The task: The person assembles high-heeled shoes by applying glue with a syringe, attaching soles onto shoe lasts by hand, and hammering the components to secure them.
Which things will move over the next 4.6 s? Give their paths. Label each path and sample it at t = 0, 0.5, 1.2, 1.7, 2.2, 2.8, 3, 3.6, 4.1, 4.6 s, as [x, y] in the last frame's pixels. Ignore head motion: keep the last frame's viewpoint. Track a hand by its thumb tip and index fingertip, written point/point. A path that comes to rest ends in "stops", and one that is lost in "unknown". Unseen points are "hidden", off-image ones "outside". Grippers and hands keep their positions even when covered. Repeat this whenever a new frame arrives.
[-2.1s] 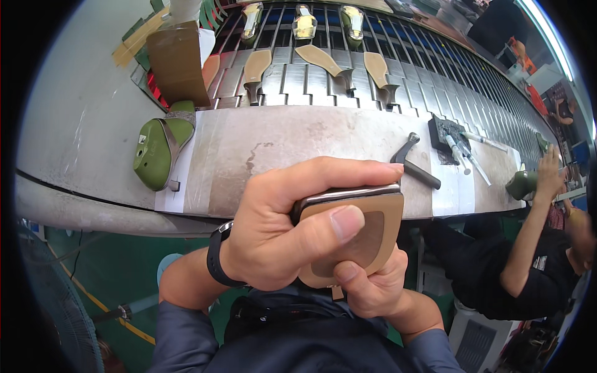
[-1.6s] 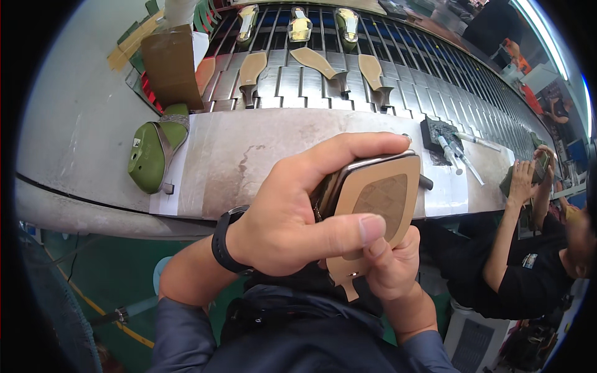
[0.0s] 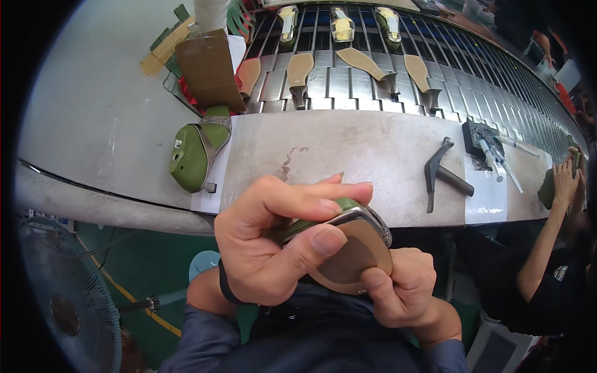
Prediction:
green last with silver rhinestone sandal upper: [331, 216] [327, 199] [347, 160] [352, 156] [341, 166] [337, 198] [333, 194] [334, 192] [343, 181] [359, 181]
tan sole with metallic heel: [350, 259] [301, 233] [339, 193] [338, 189] [356, 194] [357, 211] [350, 206] [349, 205] [369, 181] [387, 185]
left hand: [333, 238]/[321, 203] [269, 166]/[290, 149] [308, 195]/[303, 163] [327, 186]/[329, 164] [393, 145]/[389, 112] [366, 156]/[379, 145] [337, 123]/[375, 151] [344, 127]/[372, 149] [362, 96]/[372, 110] [375, 94]/[382, 109]
right hand: [353, 270]/[367, 276] [324, 250]/[340, 251] [351, 198]/[358, 191] [352, 188]/[364, 183] [427, 184]/[426, 174] [364, 194]/[368, 168] [360, 188]/[364, 169] [362, 177]/[362, 159] [371, 115]/[387, 136] [373, 126]/[398, 126]

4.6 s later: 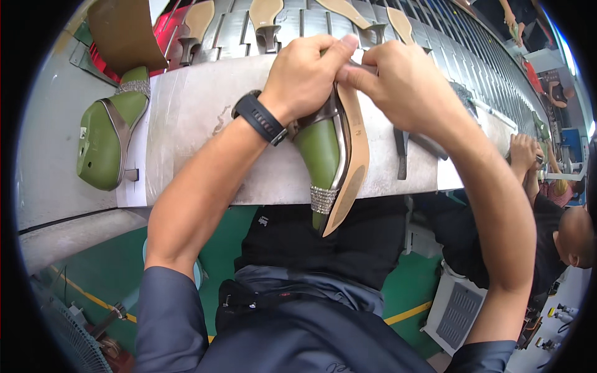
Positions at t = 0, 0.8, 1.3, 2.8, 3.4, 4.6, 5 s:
green last with silver rhinestone sandal upper: [317, 145] [316, 145] [318, 141] [303, 121] [304, 117] [309, 107] [317, 106]
tan sole with metallic heel: [354, 149] [351, 145] [352, 130] [309, 152] [305, 154] [313, 144] [327, 132]
left hand: [344, 35]/[347, 55] [348, 43]/[342, 54] [345, 38]/[341, 49] [292, 152]/[282, 149] [294, 152]/[289, 145] [303, 156]/[298, 101] [318, 141]/[306, 79]
right hand: [340, 75]/[369, 77] [330, 100]/[328, 96] [333, 121]/[336, 100] [322, 140]/[333, 126] [312, 146]/[331, 132] [333, 131]/[329, 80] [336, 125]/[329, 73]

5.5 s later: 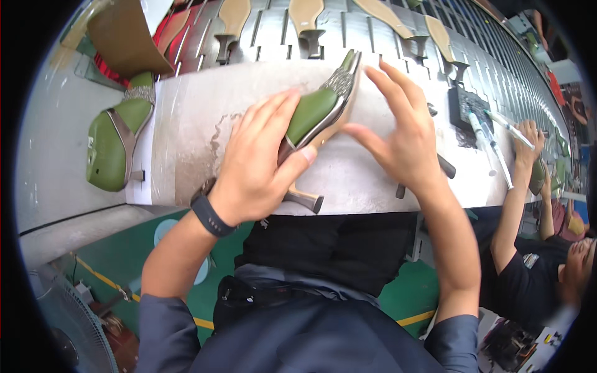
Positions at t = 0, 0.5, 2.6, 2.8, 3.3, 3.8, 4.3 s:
green last with silver rhinestone sandal upper: [310, 117] [326, 129] [317, 142] [320, 143] [323, 141] [338, 139] [335, 135]
tan sole with metallic heel: [326, 133] [339, 144] [320, 166] [325, 163] [324, 167] [344, 152] [347, 141]
black cobbler's hammer: [437, 159] [410, 163] [364, 218] [349, 226] [340, 238] [428, 121] [428, 83]
left hand: [305, 150]/[295, 92] [348, 145]/[345, 76] [311, 108]/[318, 101] [316, 112]/[317, 108] [318, 112]/[318, 101] [342, 151]/[341, 81] [337, 149]/[338, 79]
right hand: [362, 120]/[380, 78] [422, 153]/[416, 124] [330, 197]/[346, 165] [313, 220]/[324, 187] [306, 227]/[311, 193] [397, 107]/[387, 97] [399, 62]/[387, 65]

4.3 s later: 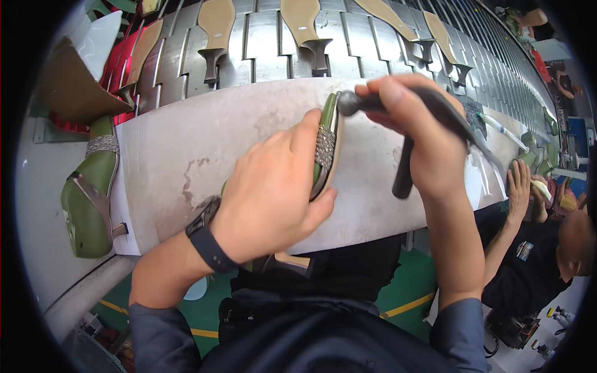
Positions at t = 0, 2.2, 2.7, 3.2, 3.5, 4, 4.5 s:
green last with silver rhinestone sandal upper: [317, 173] [263, 192] [270, 194] [265, 193] [269, 204] [283, 214] [280, 203]
tan sole with metallic heel: [331, 177] [305, 181] [318, 179] [312, 184] [313, 196] [334, 200] [322, 193]
black cobbler's hammer: [420, 107] [369, 272] [350, 333] [373, 321] [376, 262] [352, 215] [374, 180]
left hand: [321, 185]/[314, 107] [318, 265]/[288, 269] [298, 262]/[292, 266] [307, 261]/[290, 267] [299, 268]/[294, 275] [316, 284]/[312, 288] [321, 268]/[309, 276]
right hand: [385, 84]/[369, 83] [352, 288]/[339, 263] [313, 337]/[312, 311] [342, 338]/[338, 310] [345, 273]/[336, 252] [318, 215]/[314, 187] [317, 198]/[316, 194]

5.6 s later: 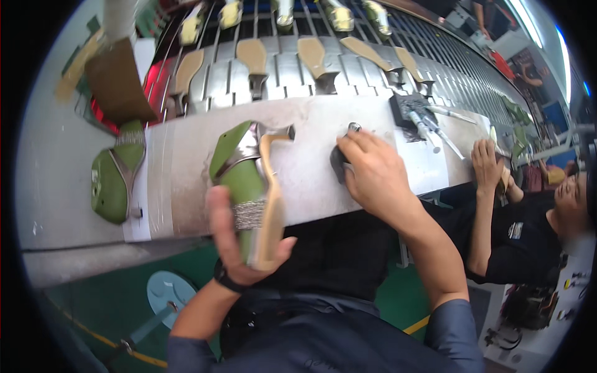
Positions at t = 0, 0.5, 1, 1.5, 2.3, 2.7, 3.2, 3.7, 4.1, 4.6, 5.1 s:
green last with silver rhinestone sandal upper: [243, 182] [263, 191] [294, 53] [304, 58] stops
tan sole with metallic heel: [272, 191] [259, 232] [302, 89] [296, 98] [296, 98] hidden hidden hidden hidden hidden hidden
black cobbler's hammer: [341, 163] [357, 162] stops
tan sole with metallic heel: [371, 56] [371, 56] [371, 56] [374, 54] [335, 11] [369, 29] [293, 129] [300, 144] [300, 144] [300, 144] [297, 148]
green last with silver rhinestone sandal upper: [338, 16] [338, 16] [338, 16] [338, 16] [341, 17] [308, 21] [165, 176] [168, 185] [173, 167] [188, 148] [187, 159]
left hand: [281, 234]/[229, 197] [152, 197]/[191, 149] [274, 211]/[265, 191] [276, 214]/[266, 201] [267, 212]/[258, 199] [262, 198]/[251, 170] [202, 193]/[176, 160] [153, 187]/[148, 152] [172, 173]/[150, 128] [183, 147]/[183, 108] [182, 168]/[173, 114]
right hand: [347, 168]/[342, 145] [350, 177]/[292, 165] [306, 51]/[320, 53] [392, 69]/[395, 64] [341, 20]/[357, 8] [342, 39]/[338, 49] [282, 126]/[294, 119] [296, 156]/[286, 186] [281, 174]/[300, 193] [273, 194]/[295, 204] [310, 204]/[313, 185]

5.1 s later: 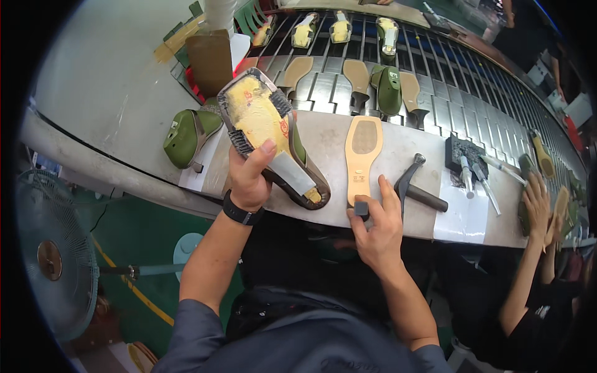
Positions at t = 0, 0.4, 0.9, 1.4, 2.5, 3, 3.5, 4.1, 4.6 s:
tan sole with metallic heel: [362, 163] [369, 231] [350, 241] [300, 225] [296, 235] [325, 201] [356, 173] [358, 158] [289, 220]
green last with silver rhinestone sandal upper: [272, 138] [285, 156] [286, 176] [256, 169] [253, 179] [251, 181] [275, 179] [282, 170] [236, 157]
left hand: [268, 140]/[271, 103] [266, 128]/[281, 81] [278, 147]/[307, 109] [250, 222]/[307, 138] [248, 189]/[297, 160] [241, 113]/[308, 112] [273, 97]/[323, 87] [292, 119]/[316, 76] [206, 168]/[256, 143]
right hand: [357, 211]/[364, 196] [378, 252]/[368, 239] [321, 256]/[313, 251] [289, 235]/[279, 233] [280, 243]/[278, 252] [309, 207]/[294, 209] [344, 163]/[324, 164] [340, 143]/[322, 151] [284, 223]/[294, 234]

